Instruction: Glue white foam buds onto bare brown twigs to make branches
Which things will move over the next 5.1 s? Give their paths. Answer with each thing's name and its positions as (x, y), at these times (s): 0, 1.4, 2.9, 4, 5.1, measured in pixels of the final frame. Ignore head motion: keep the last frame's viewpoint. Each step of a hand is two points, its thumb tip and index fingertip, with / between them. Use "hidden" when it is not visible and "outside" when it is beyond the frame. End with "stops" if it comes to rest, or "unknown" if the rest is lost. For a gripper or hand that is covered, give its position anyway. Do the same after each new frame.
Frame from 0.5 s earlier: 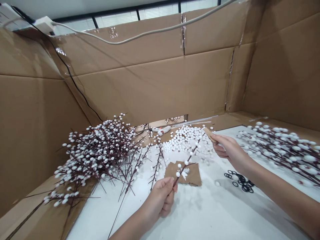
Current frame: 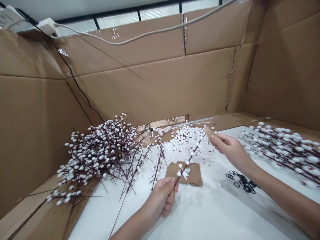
brown twig with white buds: (190, 159) (188, 158) (176, 154) (178, 153) (214, 176)
small cardboard glue applicator: hidden (208, 133) (194, 160) (191, 177) hidden
left hand: (178, 176)/(174, 190) (176, 175)/(173, 189) (168, 172)/(168, 185) (170, 175)/(170, 186) (178, 190)/(176, 214)

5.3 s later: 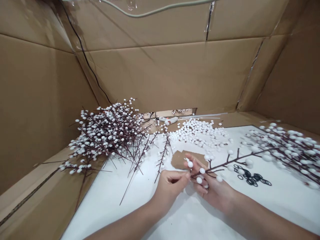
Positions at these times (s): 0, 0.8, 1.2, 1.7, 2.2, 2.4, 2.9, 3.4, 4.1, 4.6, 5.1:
brown twig with white buds: (225, 164) (223, 160) (223, 162) (227, 168) (230, 173) (230, 173) (231, 175) (229, 173) (227, 166) (211, 154) (199, 149)
left hand: (190, 173)/(183, 193) (190, 170)/(176, 187) (191, 171)/(176, 188) (192, 174)/(179, 190) (194, 176)/(189, 197) (194, 176)/(184, 197) (193, 177)/(181, 195) (193, 175)/(197, 192) (188, 176)/(189, 188) (182, 174)/(185, 186) (180, 169)/(181, 181)
right hand: (190, 166)/(189, 154) (189, 169)/(191, 162) (190, 169)/(190, 163) (190, 172)/(191, 167) (192, 170)/(188, 167) (191, 171)/(188, 169) (191, 171)/(188, 171) (189, 172)/(189, 172) (191, 173)/(192, 169) (192, 165)/(192, 172) (193, 163)/(189, 170)

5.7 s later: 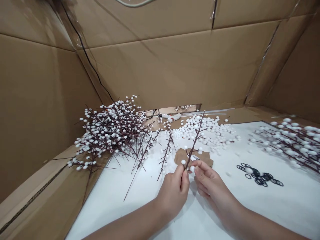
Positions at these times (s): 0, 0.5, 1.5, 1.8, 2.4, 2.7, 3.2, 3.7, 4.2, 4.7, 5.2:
brown twig with white buds: (194, 143) (196, 143) (199, 146) (199, 145) (199, 145) (200, 144) (195, 143) (186, 156) (181, 159) (186, 171) (197, 183)
white foam bud: hidden hidden hidden hidden hidden hidden hidden hidden hidden (218, 157) (202, 163)
left hand: (184, 173)/(183, 182) (187, 172)/(186, 182) (190, 174)/(192, 182) (190, 173)/(191, 182) (191, 173)/(193, 182) (192, 173)/(195, 181) (188, 169)/(189, 182) (184, 159)/(179, 156) (184, 155)/(176, 156) (189, 157)/(184, 161) (197, 171)/(193, 177)
right hand: (195, 163)/(191, 169) (195, 165)/(191, 172) (195, 165)/(193, 172) (195, 164)/(193, 172) (195, 166)/(193, 173) (196, 166)/(193, 175) (196, 162)/(194, 174) (190, 165)/(188, 173) (208, 151)/(206, 170) (214, 151)/(214, 150) (201, 163)/(198, 160)

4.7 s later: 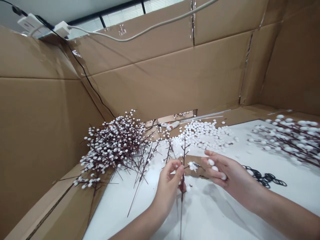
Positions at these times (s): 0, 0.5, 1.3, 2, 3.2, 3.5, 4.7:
brown twig with white buds: (183, 179) (193, 190) (195, 197) (193, 199) (190, 202) (190, 201) (191, 205)
white foam bud: (211, 162) (197, 170) (196, 173) (195, 176) (193, 177) (195, 176) (197, 178)
left hand: (184, 165)/(181, 169) (192, 178)/(190, 184) (198, 183)/(193, 190) (198, 184)/(193, 190) (195, 184)/(192, 188) (195, 181)/(192, 186) (198, 184)/(194, 189)
right hand: (207, 157)/(208, 156) (196, 169)/(193, 167) (196, 171)/(192, 170) (195, 174)/(193, 176) (193, 176)/(194, 180) (195, 175)/(192, 175) (195, 177)/(199, 182)

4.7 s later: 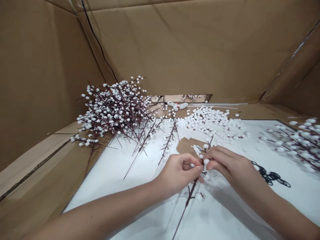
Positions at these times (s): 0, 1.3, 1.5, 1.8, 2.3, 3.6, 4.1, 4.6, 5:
brown twig with white buds: (194, 185) (196, 188) (196, 187) (196, 179) (188, 172) (181, 168) (179, 168) (182, 179) (188, 184)
white foam bud: (206, 162) (202, 163) (204, 161) (203, 156) hidden hidden hidden hidden hidden
white foam bud: hidden hidden hidden hidden (220, 155) (212, 146) (210, 147) (211, 148) (211, 153)
left hand: (208, 168)/(200, 171) (211, 175)/(205, 179) (213, 171)/(203, 174) (211, 165)/(197, 161) (194, 143)/(193, 146) (183, 137)/(183, 143) (181, 134)/(184, 141) (196, 149)/(196, 151) (203, 155)/(201, 156)
right hand: (206, 160)/(206, 165) (204, 165)/(209, 176) (206, 163)/(209, 173) (224, 145)/(215, 153) (218, 151)/(213, 137) (215, 143)/(209, 143) (212, 145)/(207, 143) (211, 146)/(208, 146) (211, 152)/(209, 150)

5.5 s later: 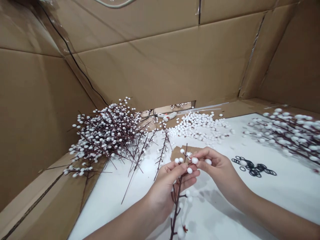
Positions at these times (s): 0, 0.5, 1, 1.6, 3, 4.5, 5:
brown twig with white buds: (178, 197) (177, 198) (176, 200) (176, 201) (177, 204) (185, 205) (186, 205)
white foam bud: (195, 161) (195, 162) (194, 165) hidden (201, 173) hidden hidden
white foam bud: (208, 162) (208, 162) (208, 164) hidden hidden (195, 161) (196, 161)
left hand: (187, 163)/(188, 166) (191, 165)/(192, 167) (190, 166)/(192, 169) (189, 165)/(190, 169) (199, 172)/(197, 177) (198, 169)/(197, 179) (198, 169)/(198, 179)
right hand: (193, 159)/(194, 159) (193, 162)/(196, 163) (192, 164)/(195, 165) (201, 165)/(192, 169) (202, 166)/(200, 176) (197, 152)/(192, 159) (196, 152)/(195, 163)

